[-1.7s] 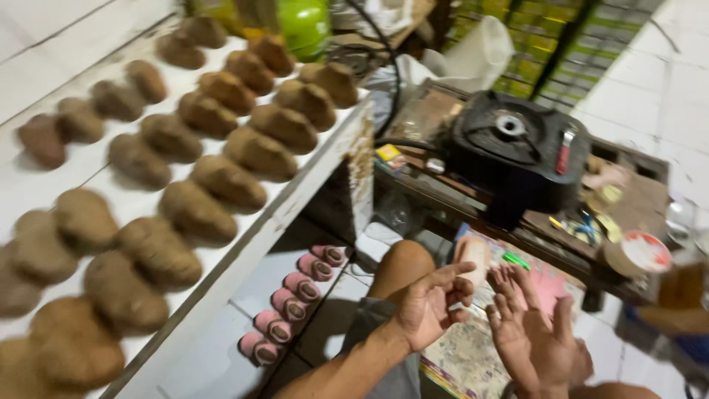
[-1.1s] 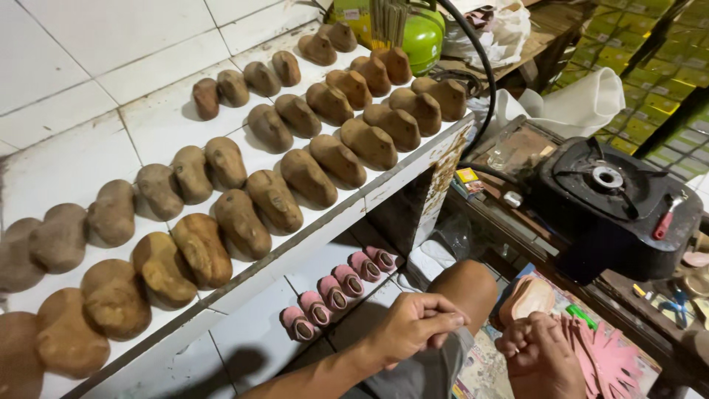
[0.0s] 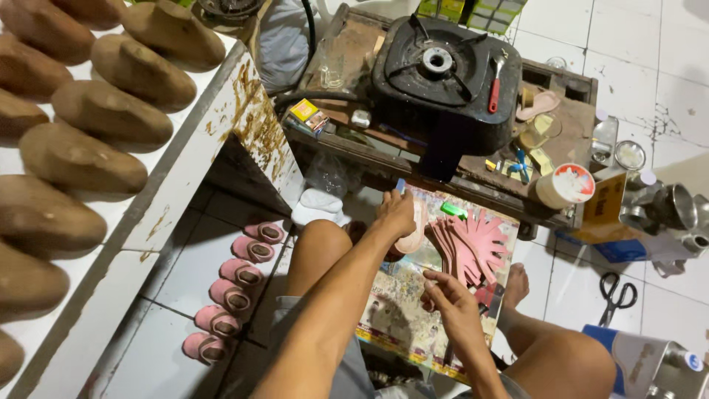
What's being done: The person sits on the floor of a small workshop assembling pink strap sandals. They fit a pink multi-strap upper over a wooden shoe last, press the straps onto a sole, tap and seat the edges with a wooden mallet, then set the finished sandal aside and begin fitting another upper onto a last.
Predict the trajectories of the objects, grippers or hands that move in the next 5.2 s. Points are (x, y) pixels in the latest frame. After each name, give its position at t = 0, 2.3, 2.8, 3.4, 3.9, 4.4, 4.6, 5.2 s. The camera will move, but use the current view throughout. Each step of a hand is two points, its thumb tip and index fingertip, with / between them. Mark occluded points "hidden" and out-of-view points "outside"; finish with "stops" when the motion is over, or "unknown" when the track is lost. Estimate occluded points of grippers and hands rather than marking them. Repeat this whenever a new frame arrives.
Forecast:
light wooden shoe last with pen marks: hidden hidden (475, 354) (465, 359) (465, 347) (483, 378) (482, 381) outside
pink-edged tan insole: (412, 227) (414, 286) (415, 295) (412, 293) (451, 301) (472, 322) (473, 327) outside
left hand: (414, 223)/(412, 186) (175, 227)/(154, 204) (455, 345)/(450, 338) (410, 291)/(404, 280) (436, 348)/(430, 303) outside/(476, 321) outside/(476, 327) outside
right hand: (428, 279)/(421, 269) (414, 290)/(425, 266) (478, 342)/(466, 329) (478, 357)/(470, 337) (464, 377)/(491, 341) outside/(511, 396) outside outside

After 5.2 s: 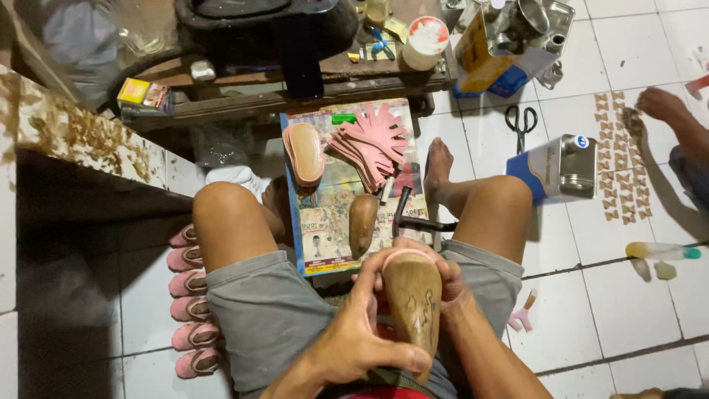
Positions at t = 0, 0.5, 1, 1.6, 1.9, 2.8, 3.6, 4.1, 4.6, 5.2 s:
light wooden shoe last with pen marks: (413, 301) (408, 289) (382, 245) (350, 206) (377, 177) (383, 130) (378, 213) (344, 233) (367, 340) (362, 385)
pink-edged tan insole: (405, 254) (401, 243) (364, 205) (365, 168) (366, 155) hidden (356, 170) hidden hidden hidden
pink multi-strap sandal upper: (382, 133) (382, 133) (382, 133) (382, 133) (372, 117) (442, 129) (433, 207) (414, 194) (364, 304) (369, 354)
left hand: (419, 355)/(400, 246) (427, 344)/(397, 241) (406, 288)/(356, 205) (365, 219)/(333, 181) (395, 190)/(369, 156) (394, 150)/(363, 106) (403, 249)/(356, 170) (365, 263)/(336, 190) (382, 378)/(388, 286) outside/(393, 318)
right hand: (446, 260)/(401, 255) (437, 268)/(400, 255) (397, 286)/(419, 252) (381, 185)/(387, 165) (367, 132)/(372, 112) (448, 167)/(444, 145) (393, 257)/(418, 226) (422, 232)/(438, 190) (376, 315)/(403, 235) (378, 367)/(366, 340)

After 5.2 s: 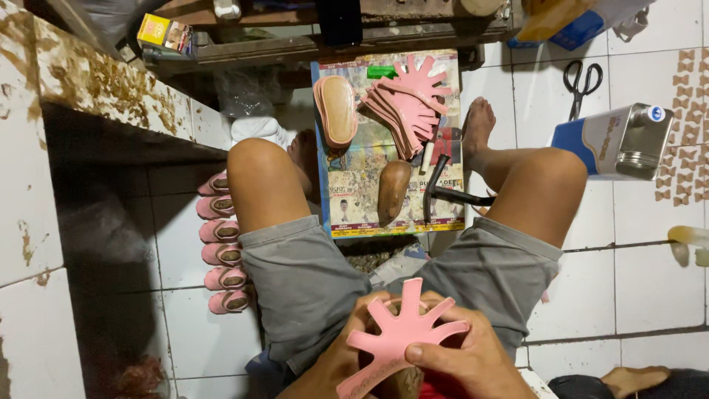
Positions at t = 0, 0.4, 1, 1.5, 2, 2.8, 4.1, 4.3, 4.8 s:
light wooden shoe last with pen marks: (403, 379) (398, 394) (392, 396) (390, 398) (389, 398) outside outside outside (348, 395)
pink-edged tan insole: hidden hidden hidden hidden hidden hidden (363, 335) (349, 337) (343, 368)
pink multi-strap sandal upper: (403, 335) (394, 353) (390, 344) (388, 344) (388, 344) (388, 344) (360, 362) (354, 369) outside
left hand: outside/(437, 313) outside/(405, 321) (382, 372)/(381, 328) (382, 368)/(383, 327) (381, 369)/(383, 327) (384, 373)/(383, 329) (348, 387)/(351, 322) (347, 393)/(351, 327) outside/(354, 333)
right hand: (414, 352)/(401, 321) (403, 374)/(392, 340) (398, 370)/(386, 342) (398, 368)/(387, 338) (399, 369)/(383, 331) (399, 367)/(389, 337) (402, 370)/(389, 368) (395, 376)/(382, 370) outside/(336, 298)

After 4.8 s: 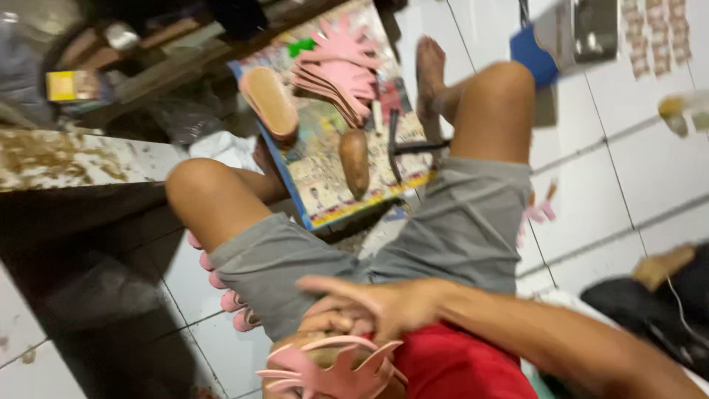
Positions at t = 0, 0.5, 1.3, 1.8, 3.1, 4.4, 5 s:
light wooden shoe last with pen marks: (343, 366) (378, 376) (392, 349) (363, 339) (368, 330) (350, 341) (367, 354)
pink multi-strap sandal upper: (336, 375) (368, 326) (399, 295) (357, 287) (378, 329) (367, 350) (363, 358)
left hand: (354, 367)/(337, 306) (358, 369)/(366, 302) (360, 309)/(370, 306) (337, 302)/(347, 292) (348, 362)/(336, 289) (360, 368)/(346, 330) (361, 383)/(346, 340)
right hand: (382, 359)/(308, 280) (388, 352)/(350, 315) (412, 298)/(385, 271) (375, 301)/(357, 258) (402, 347)/(376, 264) (363, 303)/(353, 286) (376, 339)/(363, 328)

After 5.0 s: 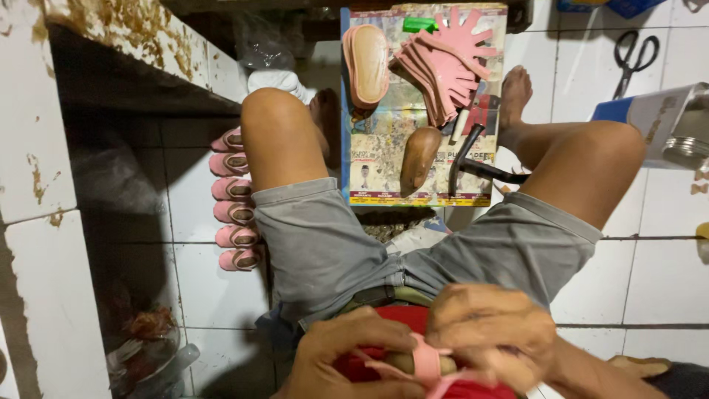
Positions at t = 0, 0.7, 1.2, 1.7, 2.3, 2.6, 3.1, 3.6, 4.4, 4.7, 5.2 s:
light wooden shoe last with pen marks: (427, 365) (392, 337) (383, 346) (391, 344) (395, 358) (407, 377) (415, 376) (451, 369) (417, 375) (421, 361) (387, 297)
pink multi-strap sandal upper: (427, 368) (391, 355) (381, 358) (390, 362) (400, 366) (418, 378) (433, 350) (444, 379) (423, 369) (423, 356) (395, 282)
left hand: (411, 390)/(407, 342) (379, 365)/(381, 316) (358, 366)/(364, 322) (383, 370)/(388, 328) (394, 378)/(400, 331) (400, 381)/(405, 334) (399, 350)/(397, 342) (413, 355)/(463, 294) (404, 355)/(415, 336) (416, 334)/(423, 313) (397, 282)/(413, 257)
right hand: (456, 357)/(437, 340) (442, 345)/(411, 306) (409, 329)/(415, 332) (434, 343)/(371, 288) (420, 334)/(410, 325) (440, 357)/(397, 269) (454, 362)/(437, 314) (469, 389)/(443, 331) (440, 394)/(459, 275) (442, 376)/(464, 260) (415, 300)/(433, 217)

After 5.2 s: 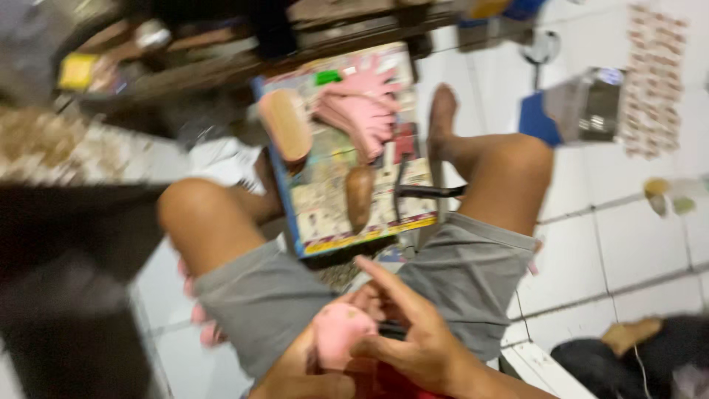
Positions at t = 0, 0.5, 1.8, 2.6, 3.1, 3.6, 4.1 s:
light wooden shoe last with pen marks: (341, 349) (311, 215) (322, 214) (322, 214) (322, 214) (322, 214) (325, 207)
pink multi-strap sandal upper: (343, 332) (317, 203) (319, 193) (319, 193) (319, 193) (319, 193) (307, 188)
pink heel and ankle strap: hidden hidden (618, 306) (375, 284) (368, 287) (417, 223) (406, 247)
left hand: (335, 339)/(354, 304) (343, 219)/(312, 189) (529, 270)/(529, 261) (353, 280)/(360, 252) (362, 298)/(366, 267) (381, 255)/(372, 226) (330, 194)/(309, 174)
right hand: (357, 351)/(360, 263) (503, 247)/(523, 224) (633, 296)/(620, 291) (409, 306)/(415, 304) (390, 296)/(406, 294) (423, 257)/(421, 244) (419, 268)/(421, 253)

